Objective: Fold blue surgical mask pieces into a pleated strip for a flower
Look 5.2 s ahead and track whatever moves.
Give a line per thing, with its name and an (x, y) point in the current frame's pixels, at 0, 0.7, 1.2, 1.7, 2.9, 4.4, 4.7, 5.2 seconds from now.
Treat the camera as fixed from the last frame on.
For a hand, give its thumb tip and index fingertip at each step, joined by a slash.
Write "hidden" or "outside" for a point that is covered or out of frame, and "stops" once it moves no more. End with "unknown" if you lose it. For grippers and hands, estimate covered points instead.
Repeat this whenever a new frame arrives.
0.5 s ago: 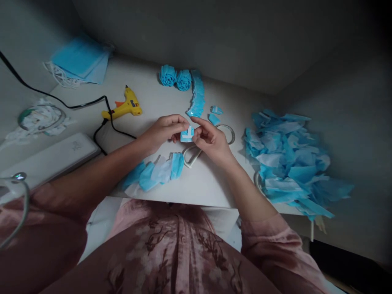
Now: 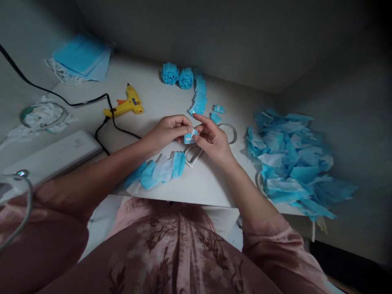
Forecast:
folded blue mask piece: (190, 136) (189, 133) (193, 132) (195, 129) (197, 129) (195, 129) stops
small white strip: (191, 130) (191, 130) (194, 128) (196, 125) hidden hidden (199, 124) (198, 124)
left hand: (193, 130)/(190, 131) (190, 127)/(188, 128) (193, 120)/(192, 127) (194, 135)/(188, 135) (195, 126)/(190, 130) (191, 135)/(188, 133) (192, 135)/(188, 134) (191, 131)/(186, 132)
right hand: (191, 136)/(191, 115) (193, 135)/(191, 115) (194, 133)/(193, 114) (197, 129)/(193, 114) (199, 127)/(198, 112) (201, 127)/(202, 108) (196, 132)/(197, 109) (196, 131)/(198, 109)

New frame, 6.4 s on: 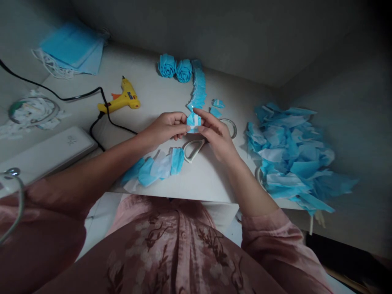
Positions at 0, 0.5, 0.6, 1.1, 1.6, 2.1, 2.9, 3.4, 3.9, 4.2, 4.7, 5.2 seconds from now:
folded blue mask piece: (194, 123) (193, 122) (193, 121) (190, 129) (188, 131) (188, 128) (189, 129) (189, 130) (188, 128) (189, 126) (192, 124) (193, 122)
small white strip: (196, 120) (196, 119) (195, 118) (193, 125) (190, 127) (189, 124) (191, 125) (190, 124) (189, 123) (191, 122) (195, 119) (194, 119)
left hand: (191, 130)/(186, 129) (190, 128)/(185, 129) (189, 127)/(185, 128) (192, 119)/(190, 124) (187, 123)/(187, 126) (187, 120)/(186, 123) (192, 118)/(188, 124) (193, 128)/(187, 127) (188, 119)/(185, 124) (190, 114)/(186, 122) (188, 124)/(188, 127) (187, 124)/(189, 123)
right hand: (196, 125)/(192, 110) (198, 123)/(195, 108) (202, 121)/(197, 106) (190, 130)/(192, 106) (191, 131)/(189, 111) (194, 126)/(189, 123) (190, 130)/(191, 131) (187, 131)/(193, 134) (193, 127)/(191, 130) (190, 128)/(194, 132) (192, 125)/(193, 127) (191, 125)/(192, 127)

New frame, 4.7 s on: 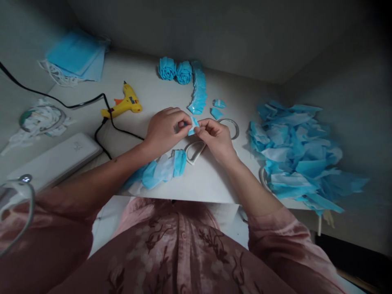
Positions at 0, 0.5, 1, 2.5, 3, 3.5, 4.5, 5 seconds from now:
small white strip: hidden hidden hidden (190, 128) hidden hidden (191, 116) hidden
left hand: (189, 127)/(189, 129) (188, 126)/(190, 126) (190, 127)/(189, 126) (190, 121)/(189, 124) (191, 133)/(187, 133) (191, 129)/(188, 132) (184, 111)/(180, 117) (190, 129)/(190, 129)
right hand: (193, 127)/(195, 129) (192, 127)/(193, 129) (191, 128)/(192, 132) (192, 129)/(192, 130) (192, 131)/(194, 130) (194, 127)/(196, 129) (201, 125)/(201, 129) (198, 128)/(198, 132)

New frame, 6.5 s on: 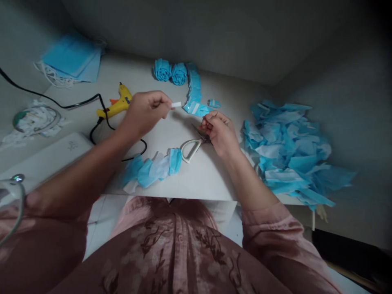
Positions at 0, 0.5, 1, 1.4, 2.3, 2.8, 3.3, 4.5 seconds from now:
folded blue mask piece: (197, 109) (195, 112) (190, 116) (187, 124) (192, 117) (190, 117) (191, 118) (192, 123)
small white strip: (195, 109) (191, 111) (187, 116) (183, 124) (189, 120) (188, 119) (188, 121) hidden
right hand: (204, 114)/(206, 120) (200, 117)/(203, 122) (197, 121)/(200, 125) (194, 125)/(196, 130) (189, 126)/(195, 128) (193, 123)/(193, 126) (193, 122)/(195, 127) (189, 127)/(194, 133)

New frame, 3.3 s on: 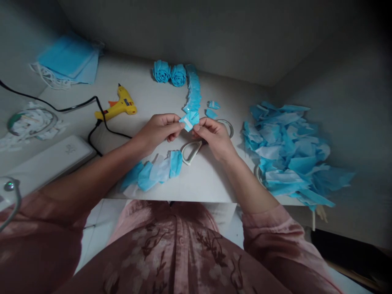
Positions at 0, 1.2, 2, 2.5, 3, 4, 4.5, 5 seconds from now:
folded blue mask piece: (190, 121) (191, 126) (193, 121) (201, 112) (224, 100) (192, 103) (197, 108) (187, 116)
right hand: (193, 125)/(195, 130) (189, 129)/(193, 135) (193, 126)/(196, 131) (202, 117)/(206, 124) (223, 106)/(226, 111) (217, 100)/(213, 93) (206, 103)/(207, 103) (194, 116)/(193, 112)

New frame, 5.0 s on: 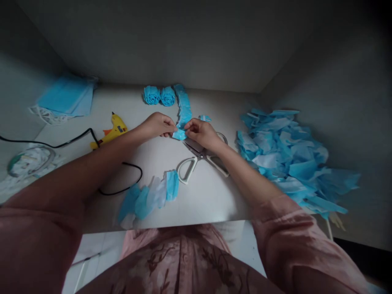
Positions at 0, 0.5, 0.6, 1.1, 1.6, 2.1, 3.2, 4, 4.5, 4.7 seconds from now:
left hand: (179, 131)/(175, 131) (178, 125)/(175, 129) (178, 127)/(176, 128) (176, 127)/(175, 128) (175, 127)/(175, 128) (173, 126)/(179, 127) (177, 128)/(175, 127) (179, 133)/(183, 130) (185, 127)/(179, 131) (193, 129)/(191, 131)
right hand: (186, 133)/(185, 130) (187, 131)/(186, 129) (187, 131)/(186, 129) (188, 131)/(185, 130) (192, 131)/(181, 130) (191, 130)/(182, 131) (202, 131)/(194, 129) (201, 131)/(199, 124) (206, 123)/(204, 115) (204, 123)/(204, 116)

